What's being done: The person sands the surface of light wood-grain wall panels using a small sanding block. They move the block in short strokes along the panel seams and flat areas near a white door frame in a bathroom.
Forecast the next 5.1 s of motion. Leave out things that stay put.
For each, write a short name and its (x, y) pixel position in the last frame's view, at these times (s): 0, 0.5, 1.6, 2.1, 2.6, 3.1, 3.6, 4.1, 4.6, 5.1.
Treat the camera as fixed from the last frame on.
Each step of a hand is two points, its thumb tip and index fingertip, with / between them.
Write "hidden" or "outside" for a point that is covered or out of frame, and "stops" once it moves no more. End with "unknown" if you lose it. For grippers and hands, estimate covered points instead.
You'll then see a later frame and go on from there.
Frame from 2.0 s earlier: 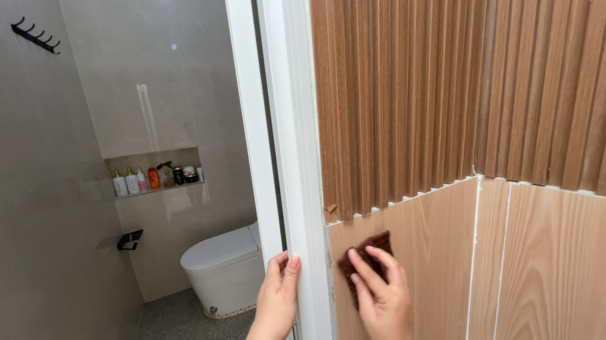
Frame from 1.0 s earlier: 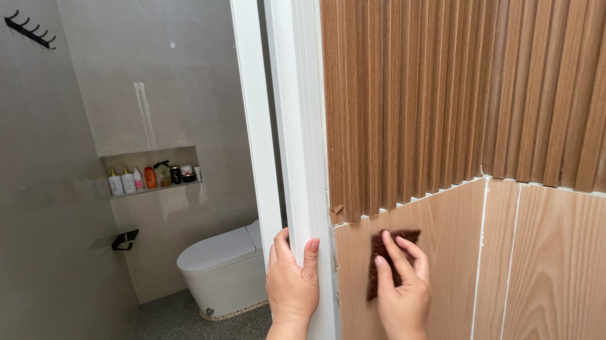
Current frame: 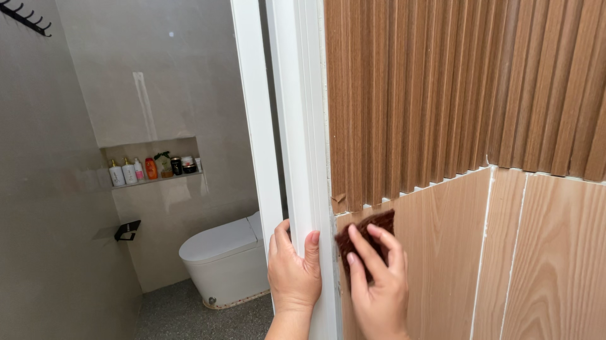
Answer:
dark brown sanding pad: (365, 245) (402, 247) (373, 257) (384, 257) (412, 257) (378, 253) (410, 237) (394, 262) (377, 251) (415, 256)
left hand: (317, 231)/(293, 224) (315, 232)/(290, 226) (317, 243)/(291, 231) (310, 251)/(292, 238) (312, 246)/(289, 236) (311, 247)/(288, 237) (315, 246)/(292, 235) (315, 245)/(292, 235) (316, 246)/(292, 235) (319, 238)/(291, 230)
right hand: (352, 258)/(353, 233) (393, 245)/(403, 223) (358, 274)/(357, 256) (376, 263)/(373, 248) (402, 256)/(412, 237) (364, 270)/(365, 248) (395, 248)/(401, 224) (382, 274)/(384, 255) (361, 269)/(357, 247) (403, 259)/(412, 236)

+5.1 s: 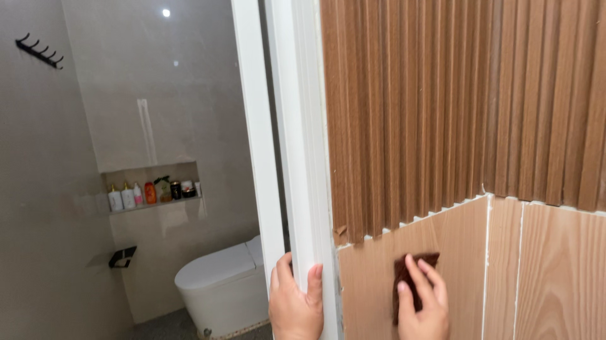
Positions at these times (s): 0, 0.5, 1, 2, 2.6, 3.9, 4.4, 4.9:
dark brown sanding pad: (413, 282) (371, 293) (405, 271) (370, 274) (416, 270) (375, 288) (416, 283) (368, 294)
left hand: (318, 264)/(291, 256) (316, 262)/(291, 252) (317, 259)/(293, 250) (311, 261)/(292, 250) stops
right hand: (401, 286)/(409, 262) (358, 316)/(357, 288) (382, 279)/(404, 247) (345, 307)/(362, 260) (405, 264)/(422, 245) (358, 309)/(366, 271) (408, 280)/(421, 256) (349, 324)/(359, 282)

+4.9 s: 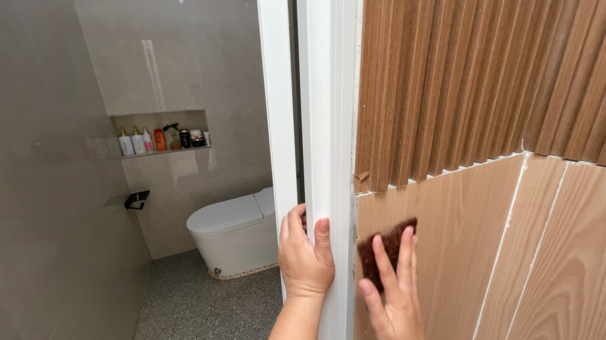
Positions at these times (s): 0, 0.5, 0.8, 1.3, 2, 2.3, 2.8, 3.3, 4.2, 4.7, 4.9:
dark brown sanding pad: (386, 253) (435, 248) (405, 233) (416, 278) (396, 268) (442, 259) (417, 247) (447, 244) (434, 234) (438, 271) (449, 242)
left hand: (326, 217)/(308, 210) (325, 217)/(309, 210) (327, 217)/(310, 211) (326, 215)/(309, 208) (325, 217)/(310, 210) (326, 218)/(309, 210) (327, 218)/(297, 201) (349, 190)/(345, 145) (340, 203)/(349, 160) stops
right hand: (365, 280)/(377, 241) (426, 246)/(444, 225) (380, 250)/(401, 212) (402, 285)/(420, 256) (375, 293)/(387, 253) (436, 257)/(454, 236) (402, 263)/(414, 227) (453, 235)/(462, 222) (432, 235)/(437, 211) (432, 267)/(448, 250) (439, 236)/(460, 222)

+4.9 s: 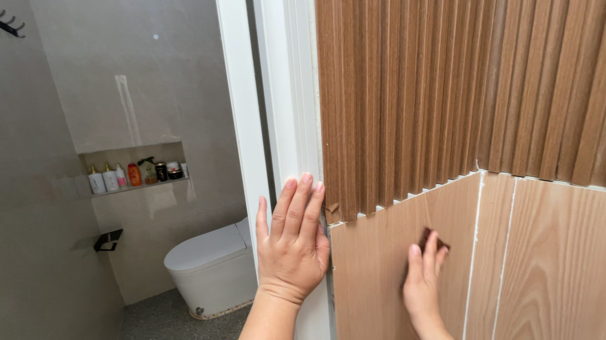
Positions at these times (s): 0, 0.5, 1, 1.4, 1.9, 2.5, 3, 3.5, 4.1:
dark brown sanding pad: (426, 253) (411, 295) (415, 225) (407, 258) (389, 228) (435, 234) (411, 262) (440, 214) (454, 232)
left hand: (315, 227)/(320, 185) (312, 224)/(319, 180) (311, 223)/(314, 185) (307, 216)/(279, 184) (303, 221)/(278, 188) (302, 224)/(277, 191) (321, 241)/(331, 205) (329, 243)/(330, 209) (336, 248)/(347, 210)
right hand: (416, 248)/(435, 232) (399, 295)/(414, 271) (406, 223)/(421, 200) (404, 254)/(417, 234) (374, 236)/(390, 205) (427, 224)/(445, 209) (397, 269)/(410, 239) (430, 212)/(442, 190) (446, 225)/(459, 207)

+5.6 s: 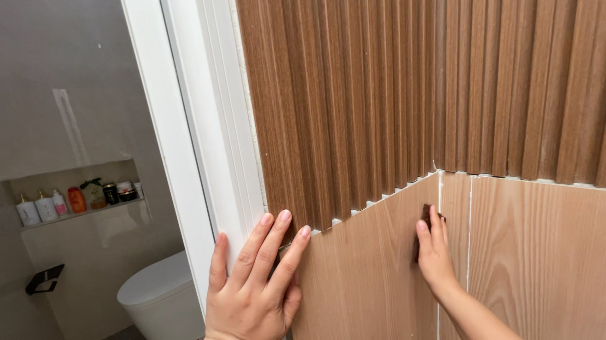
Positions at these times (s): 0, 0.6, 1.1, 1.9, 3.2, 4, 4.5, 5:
dark brown sanding pad: (427, 230) (420, 210) (422, 191) (429, 214) (428, 262) (414, 286) (400, 258) (418, 308)
left hand: (288, 275)/(303, 227) (288, 275)/(304, 230) (288, 277)/(304, 232) (289, 270)/(304, 225) (292, 260)/(308, 217) stops
right hand: (419, 222)/(431, 207) (414, 205)/(423, 185) (420, 184)/(425, 165) (422, 205)/(434, 186) (430, 248)/(439, 239) (414, 277)/(425, 259) (411, 252)/(409, 228) (417, 301)/(423, 278)

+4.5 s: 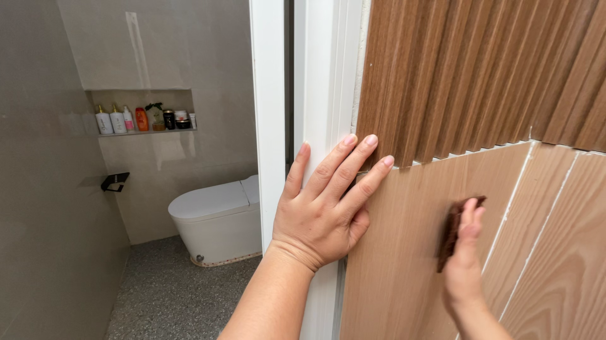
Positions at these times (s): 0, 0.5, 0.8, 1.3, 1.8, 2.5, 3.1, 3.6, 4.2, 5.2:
dark brown sanding pad: (458, 231) (453, 286) (454, 246) (427, 289) (420, 246) (398, 242) (416, 263) (386, 274) (383, 265) (369, 290)
left hand: (359, 201)/(392, 159) (361, 200)/(392, 158) (360, 200)/(393, 161) (356, 200)/(390, 161) (365, 223)/(380, 181) (311, 277)/(341, 233) (315, 281)/(340, 235) (319, 284)/(339, 240) (324, 288)/(341, 244) (324, 294)/(338, 250)
right hand: (478, 227)/(473, 205) (455, 279)/(465, 260) (448, 246)/(480, 228) (425, 287)/(447, 275) (411, 257)/(434, 237) (390, 256)/(400, 243) (408, 264)/(419, 255) (379, 283)/(389, 271) (374, 278)/(387, 254) (361, 301)/(370, 279)

